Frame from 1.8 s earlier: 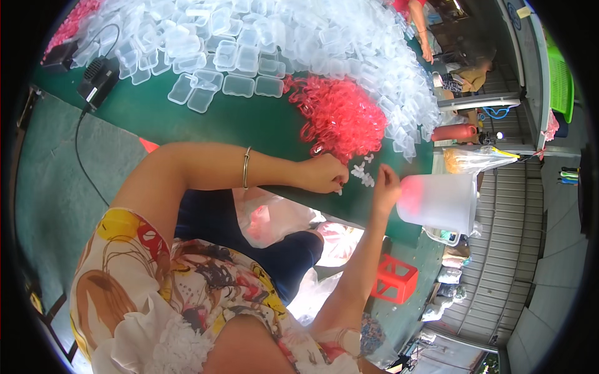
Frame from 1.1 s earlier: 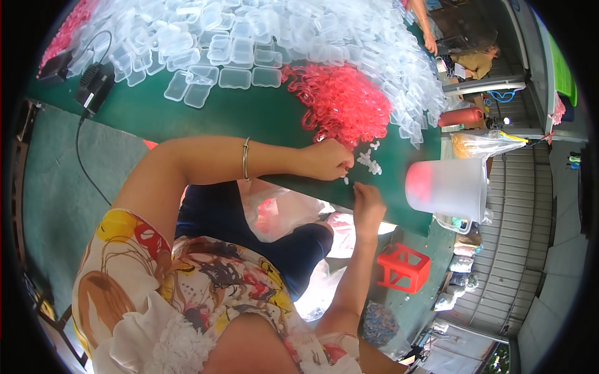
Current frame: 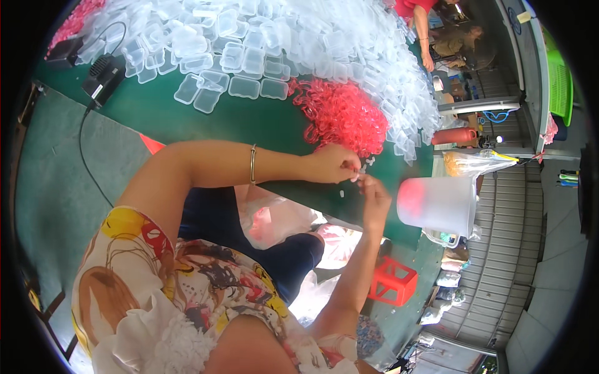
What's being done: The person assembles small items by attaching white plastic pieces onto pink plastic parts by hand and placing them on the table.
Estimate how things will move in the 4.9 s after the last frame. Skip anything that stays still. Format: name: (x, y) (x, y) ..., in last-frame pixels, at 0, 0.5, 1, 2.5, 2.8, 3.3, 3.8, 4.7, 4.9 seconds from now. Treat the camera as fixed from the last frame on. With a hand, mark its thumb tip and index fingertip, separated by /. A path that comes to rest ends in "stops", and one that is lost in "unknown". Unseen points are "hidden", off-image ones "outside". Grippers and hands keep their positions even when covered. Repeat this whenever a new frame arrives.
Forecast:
bunch of pink plastic clips: (347, 165) (344, 170) (349, 163) hidden hidden (340, 182) stops
left hand: (353, 179)/(354, 173) (362, 158)/(365, 163) (358, 177)/(364, 170) (337, 187)/(344, 183) stops
right hand: (359, 180)/(360, 175) (355, 175)/(357, 172) (363, 183)/(363, 179) (350, 198)/(350, 193) (347, 195)/(349, 192) (344, 187)/(349, 186) (358, 178)/(359, 174) (343, 192)/(345, 190) (342, 190)/(343, 188)

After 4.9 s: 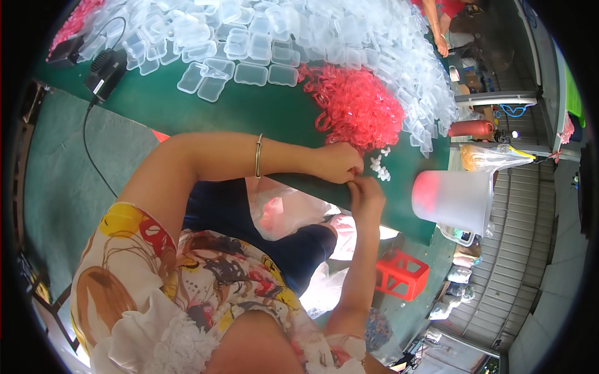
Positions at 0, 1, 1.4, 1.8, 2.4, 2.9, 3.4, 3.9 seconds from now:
left hand: (350, 179)/(356, 175) (362, 184)/(373, 176) (358, 187)/(364, 179) (354, 182)/(359, 175) stops
right hand: (354, 183)/(355, 181) (374, 180)/(377, 170) (371, 177)/(360, 179) (386, 156)/(388, 154) (363, 187)/(365, 183) (358, 178)/(360, 176) (379, 167)/(379, 166) (391, 161)/(392, 160)

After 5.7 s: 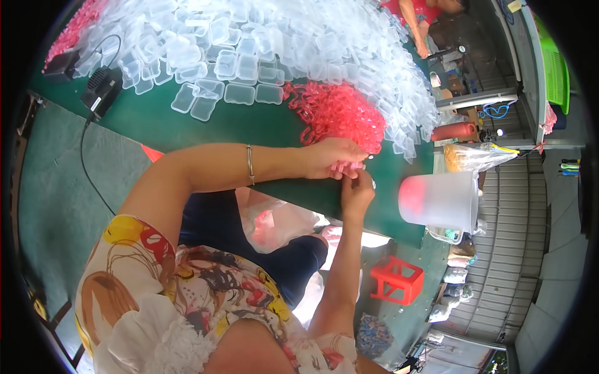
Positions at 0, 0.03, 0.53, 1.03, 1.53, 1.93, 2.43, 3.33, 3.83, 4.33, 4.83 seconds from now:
bunch of pink plastic clips: (344, 167) (344, 168) (345, 173) (344, 187) stops
left hand: (363, 155)/(361, 160) (362, 156)/(360, 161) (344, 188)/(352, 178) (346, 195)/(355, 191) (338, 191)/(343, 186) stops
right hand: (348, 173)/(353, 168) (349, 174)/(353, 169) (358, 185)/(358, 182) (364, 191)/(356, 188) (375, 157)/(377, 156) (356, 192)/(359, 190) (351, 196)/(354, 193) (344, 191)/(346, 190) (362, 170)/(364, 168) (356, 189)/(358, 187) (352, 198)/(353, 197)

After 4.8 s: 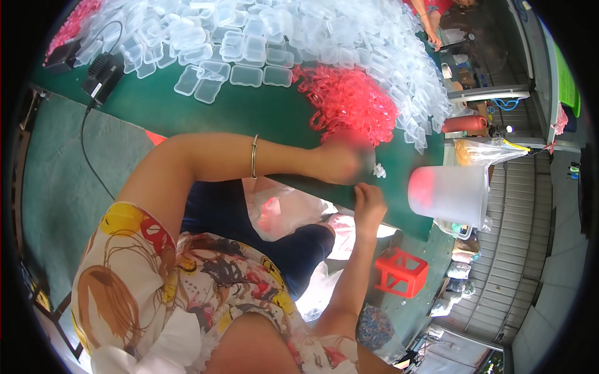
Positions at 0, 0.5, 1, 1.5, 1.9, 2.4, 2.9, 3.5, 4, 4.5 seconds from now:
bunch of pink plastic clips: (350, 171) (350, 172) (354, 160) (347, 169) (353, 162) (352, 158) (351, 164) stops
left hand: (348, 179)/(351, 173) (347, 179)/(351, 173) (371, 165)/(371, 163) (368, 169)/(368, 169) (362, 180)/(364, 176) (357, 171)/(358, 169) (351, 175)/(352, 174) (349, 175)/(350, 170) stops
right hand: (361, 187)/(363, 186) (350, 183)/(353, 181) (364, 177)/(372, 168) (365, 179)/(376, 170) (370, 177)/(376, 174) (376, 154)/(380, 151) (371, 176)/(372, 173) (355, 177)/(357, 175) (356, 177)/(358, 173) (368, 174)/(369, 171)

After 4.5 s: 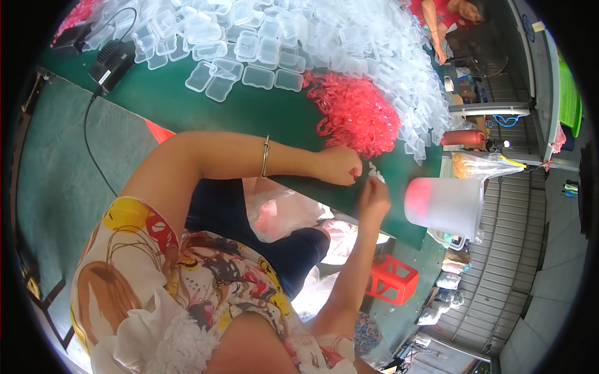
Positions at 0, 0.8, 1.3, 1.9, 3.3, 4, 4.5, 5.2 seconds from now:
left hand: (350, 184)/(354, 175) (347, 183)/(351, 177) (350, 184)/(353, 176) (372, 169)/(371, 173) (350, 178)/(356, 171) stops
right hand: (368, 181)/(369, 178) (351, 187)/(354, 184) (348, 186)/(350, 185) (368, 167)/(371, 165) (361, 186)/(362, 185) (352, 178)/(355, 179) (378, 165)/(381, 162) (358, 190)/(358, 187)

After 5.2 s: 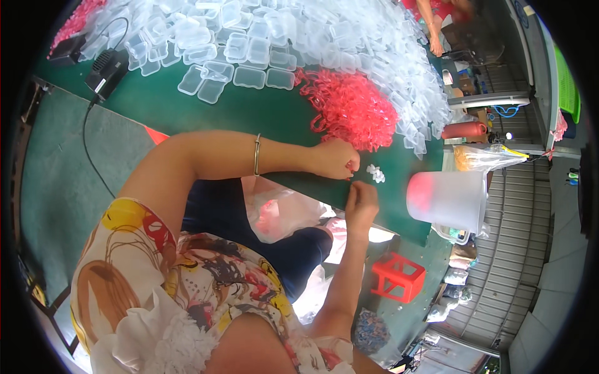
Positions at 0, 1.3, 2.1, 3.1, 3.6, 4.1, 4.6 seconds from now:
bunch of pink plastic clips: hidden hidden hidden (354, 151) (354, 156) (354, 165) (346, 179)
left hand: (350, 176)/(353, 168) (343, 175)/(349, 170) (285, 222)/(299, 215) (353, 147)/(356, 144) (355, 168)/(364, 154) (357, 172)/(354, 173) (343, 190)/(354, 185)
right hand: (357, 187)/(357, 185) (346, 179)/(349, 177) (359, 173)/(361, 168) (352, 164)/(354, 162) (366, 164)/(366, 157) (364, 171)/(375, 159) (352, 187)/(360, 186)

